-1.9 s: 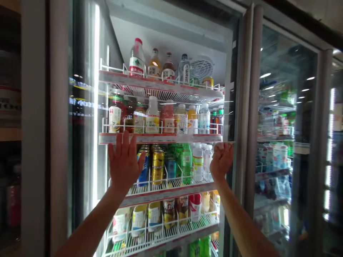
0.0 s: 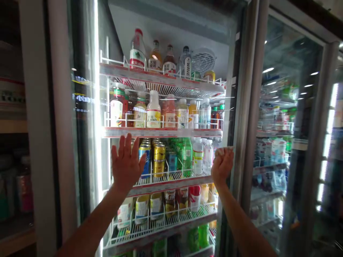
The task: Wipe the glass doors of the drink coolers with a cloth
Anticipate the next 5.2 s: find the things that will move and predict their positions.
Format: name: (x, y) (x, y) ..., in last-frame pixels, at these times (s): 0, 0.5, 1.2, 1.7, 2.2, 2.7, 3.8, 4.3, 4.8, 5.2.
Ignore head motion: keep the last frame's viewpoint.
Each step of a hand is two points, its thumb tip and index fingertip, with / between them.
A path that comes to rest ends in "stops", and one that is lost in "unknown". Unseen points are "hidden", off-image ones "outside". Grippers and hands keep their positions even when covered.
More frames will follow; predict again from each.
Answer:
small pinkish cloth: (223, 152) (210, 151) (179, 165) (184, 163) (179, 153) (210, 135) (208, 116) (211, 118) (208, 118) (216, 112)
left hand: (145, 154)/(138, 137) (145, 157)/(138, 141) (144, 158)/(138, 142) (144, 159)/(138, 144) (143, 161)/(137, 146) (142, 161)/(136, 147) unknown
right hand: (215, 155)/(220, 145) (202, 156)/(207, 146) (182, 171)/(180, 161) (183, 170)/(180, 160) (177, 162)/(175, 150) (204, 141)/(207, 130) (203, 123)/(205, 112) (208, 122)/(210, 112) (204, 122)/(205, 111) (211, 117)/(213, 106)

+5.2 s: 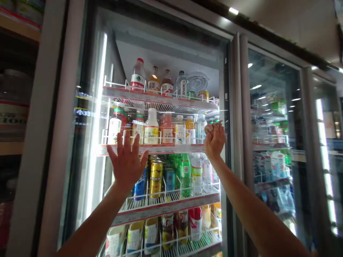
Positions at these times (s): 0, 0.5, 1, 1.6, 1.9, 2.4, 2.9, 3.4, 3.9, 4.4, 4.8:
small pinkish cloth: (212, 129) (190, 124) (166, 135) (134, 164) (124, 166) (101, 190) (130, 202) (168, 179) (191, 160) (215, 155) (225, 159)
left hand: (147, 151)/(138, 134) (136, 145)/(125, 128) (129, 152)/(123, 134) (110, 180)/(103, 162) (98, 192)/(91, 175) (73, 197)/(66, 176) (100, 194)/(95, 175) (129, 189)/(121, 173) (158, 188)/(155, 171) (164, 183)/(161, 168) (163, 183)/(162, 168)
right hand: (207, 133)/(209, 123) (187, 132)/(187, 121) (165, 144)/(162, 132) (134, 174)/(125, 164) (126, 176)/(117, 166) (102, 203)/(88, 198) (132, 208)/(121, 201) (167, 190)/(161, 181) (187, 172)/(183, 161) (212, 164)/(210, 154) (222, 170)/(221, 158)

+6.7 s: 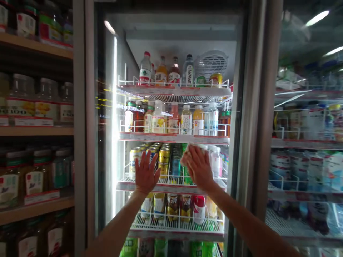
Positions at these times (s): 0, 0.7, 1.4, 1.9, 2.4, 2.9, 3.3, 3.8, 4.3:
small pinkish cloth: (189, 158) (211, 126) (183, 134) (207, 111) (203, 101) (200, 98) (186, 93) (160, 93) (118, 97)
left hand: (159, 167)/(157, 155) (147, 142)/(141, 128) (144, 143)/(139, 129) (140, 125)/(133, 111) (138, 126)/(133, 112) (135, 116)/(129, 104) (134, 118)/(129, 105) (114, 129)/(110, 117) (88, 137)/(85, 125)
right hand: (188, 164)/(184, 154) (203, 134)/(207, 123) (184, 140)/(180, 130) (201, 118)/(202, 106) (196, 107)/(197, 97) (190, 103)/(194, 93) (178, 101)/(180, 88) (154, 102)/(152, 90) (116, 106)/(112, 96)

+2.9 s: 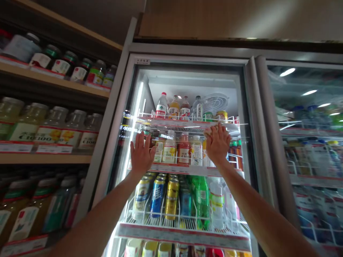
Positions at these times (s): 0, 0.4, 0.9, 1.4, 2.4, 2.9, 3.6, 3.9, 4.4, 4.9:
small pinkish cloth: (214, 132) (202, 128) (178, 127) (141, 129) (134, 142) (122, 196) (189, 186) (136, 178) (153, 185) (161, 190)
left hand: (154, 146)/(149, 135) (153, 148)/(149, 136) (132, 159)/(130, 146) (106, 167)/(105, 153) (134, 146)/(131, 136) (127, 207)/(125, 190) (186, 195)/(189, 180) (145, 184)/(137, 172) (158, 194)/(154, 180) (163, 201)/(163, 185)
right hand: (206, 137)/(208, 127) (194, 134)/(196, 123) (172, 134)/(171, 123) (138, 136)/(136, 127) (194, 141)/(198, 128) (211, 164)/(214, 149) (214, 168)/(214, 154) (213, 168)/(214, 153) (213, 175)/(211, 161) (213, 176)/(209, 164)

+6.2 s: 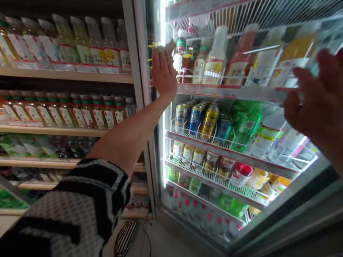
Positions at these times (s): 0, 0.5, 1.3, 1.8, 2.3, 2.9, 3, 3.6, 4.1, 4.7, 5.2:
small pinkish cloth: (165, 50) (180, 21) outside outside outside (286, 64) (286, 81) (215, 83) (172, 87) (185, 105) (187, 116)

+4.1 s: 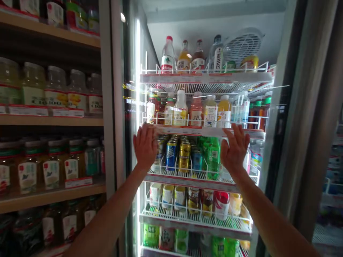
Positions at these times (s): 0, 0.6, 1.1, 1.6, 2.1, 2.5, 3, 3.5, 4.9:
small pinkish cloth: (151, 131) (164, 146) (167, 156) (158, 144) (178, 135) (225, 145) (233, 149) (246, 145) (243, 121)
left hand: (162, 143)/(161, 130) (159, 157)/(160, 145) (159, 161)/(164, 151) (157, 155)/(161, 144) (168, 150)/(157, 130) (158, 149)/(152, 135) unknown
right hand: (223, 141)/(223, 130) (220, 143)/(222, 131) (221, 144)/(223, 132) (221, 144)/(223, 133) (165, 148)/(160, 136) (220, 151)/(221, 142) (219, 157)/(221, 145) (225, 152)/(235, 139) (233, 134)/(241, 119)

